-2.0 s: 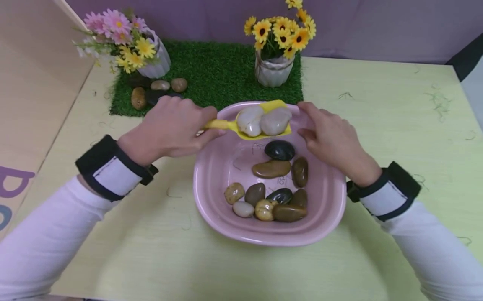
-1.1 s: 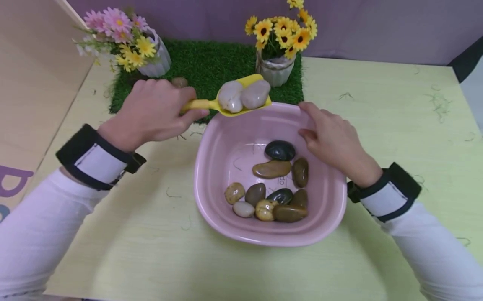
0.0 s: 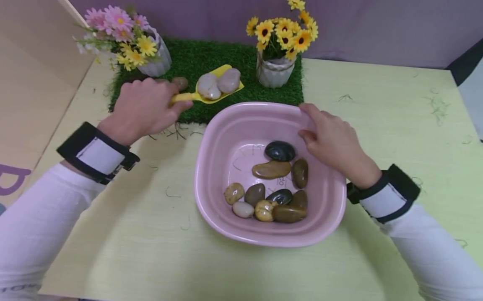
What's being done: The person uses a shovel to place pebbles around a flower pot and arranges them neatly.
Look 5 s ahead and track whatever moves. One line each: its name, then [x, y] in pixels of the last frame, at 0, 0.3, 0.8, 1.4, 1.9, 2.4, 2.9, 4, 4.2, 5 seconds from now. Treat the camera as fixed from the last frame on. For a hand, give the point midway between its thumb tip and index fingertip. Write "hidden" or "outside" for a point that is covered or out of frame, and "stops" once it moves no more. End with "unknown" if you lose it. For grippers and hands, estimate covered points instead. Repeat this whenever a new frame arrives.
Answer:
yellow toy shovel: [197, 95] [193, 97] [191, 99] [189, 105] [187, 112] [189, 112] [189, 111] [188, 107] [189, 104] [190, 100]
round whitish pebble: [209, 86] [204, 89] [200, 90] [198, 97] [196, 103] [196, 103] [196, 103] [190, 101] [191, 102] [194, 106]
pale pinkish-gray oval pebble: [229, 80] [222, 82] [217, 82] [213, 88] [209, 94] [207, 91] [205, 90] [199, 85] stops
left hand: [190, 94] [179, 109] [177, 111] [177, 117] [177, 124] [180, 124] [180, 123] [181, 118] [181, 115] [184, 110]

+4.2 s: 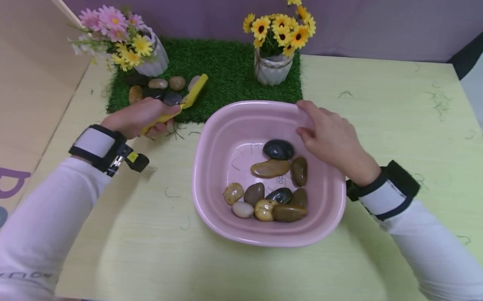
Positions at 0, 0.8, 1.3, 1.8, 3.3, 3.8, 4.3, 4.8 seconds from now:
yellow toy shovel: [186, 104] [186, 99] [185, 89] [180, 81] [196, 101] [199, 109] [201, 121] [210, 139]
left hand: [178, 115] [181, 110] [177, 101] [175, 95] [179, 113] [175, 115] [179, 128] [185, 142]

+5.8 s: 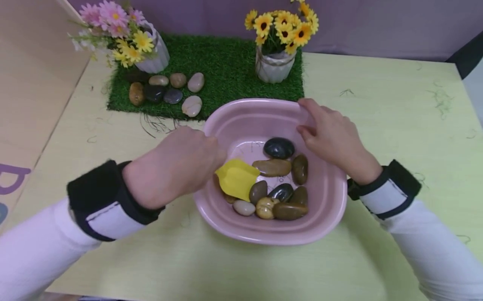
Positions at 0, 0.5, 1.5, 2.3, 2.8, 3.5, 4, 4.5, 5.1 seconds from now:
yellow toy shovel: [227, 174] [232, 176] [245, 180] [257, 174] [260, 172] [260, 172] [258, 170] [257, 169] [261, 170]
gray-brown teardrop pebble: [258, 191] [260, 191] [269, 186] [277, 184] [279, 180] [279, 181] [278, 177] [278, 177] [283, 178]
dark gray veined pebble: [281, 192] [281, 192] [286, 185] [292, 186] [295, 181] [298, 183] [298, 178] [298, 178] [308, 179]
left hand: [210, 161] [216, 168] [228, 181] [245, 173] [247, 172] [243, 173] [239, 169] [237, 168] [241, 168]

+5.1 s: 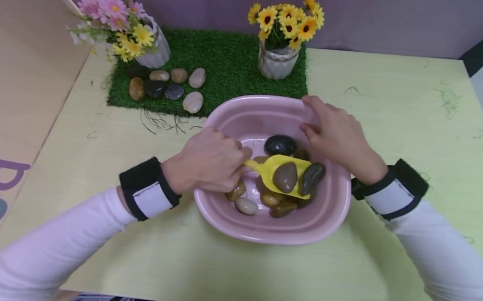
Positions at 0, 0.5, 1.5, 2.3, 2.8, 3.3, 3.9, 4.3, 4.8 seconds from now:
yellow toy shovel: [263, 169] [269, 173] [268, 176] [271, 171] [266, 159] [258, 144] [241, 120] [224, 100] [209, 87]
gray-brown teardrop pebble: [285, 177] [290, 181] [286, 180] [293, 174] [288, 162] [280, 145] [262, 116] [245, 93] [226, 76]
dark gray veined pebble: [311, 178] [318, 185] [309, 194] [320, 188] [318, 173] [310, 156] [292, 120] [274, 91] [252, 70]
left hand: [243, 167] [252, 171] [252, 175] [251, 172] [242, 161] [233, 147] [219, 125] [204, 107] [193, 97]

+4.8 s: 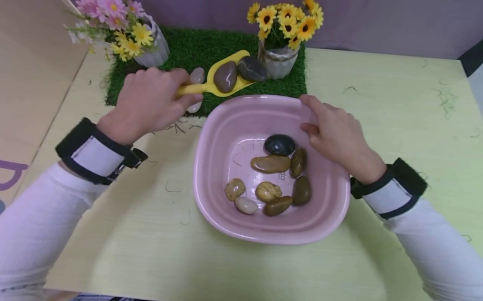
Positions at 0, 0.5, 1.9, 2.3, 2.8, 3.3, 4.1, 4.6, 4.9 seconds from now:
yellow toy shovel: [208, 87] [207, 93] [202, 106] [201, 105] [201, 103] [204, 99] [198, 75] [204, 69] [206, 61]
gray-brown teardrop pebble: [226, 76] [222, 82] [210, 96] [210, 94] [209, 92] stops
dark gray veined pebble: [252, 69] [244, 72] [225, 83] [221, 77] stops
left hand: [193, 96] [195, 102] [194, 116] [195, 115] [195, 113] [193, 114] [193, 93] [192, 86] [191, 82]

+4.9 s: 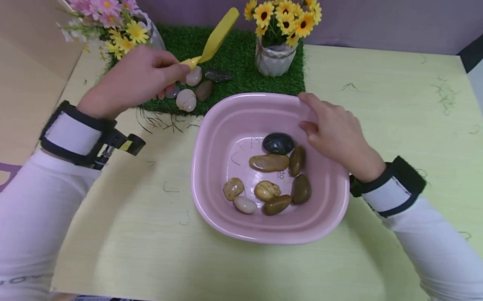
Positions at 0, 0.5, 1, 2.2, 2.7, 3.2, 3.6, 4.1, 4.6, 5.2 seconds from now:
yellow toy shovel: [202, 59] [223, 95] [230, 145] [249, 162] [251, 164] [255, 172] [256, 172] [257, 177] [263, 174] [272, 169]
mottled golden-tan pebble: [267, 191] [267, 191] [267, 191] [269, 191] [269, 192] [270, 191] [271, 191] [277, 186] [285, 186] [298, 173]
oblong brown pebble: [277, 205] [277, 205] [277, 205] [277, 205] [277, 205] [279, 206] [280, 206] [285, 203] [295, 205] [312, 189]
left hand: [188, 80] [201, 104] [213, 139] [244, 148] [245, 153] [247, 162] [247, 165] [245, 168] [249, 167] [252, 158]

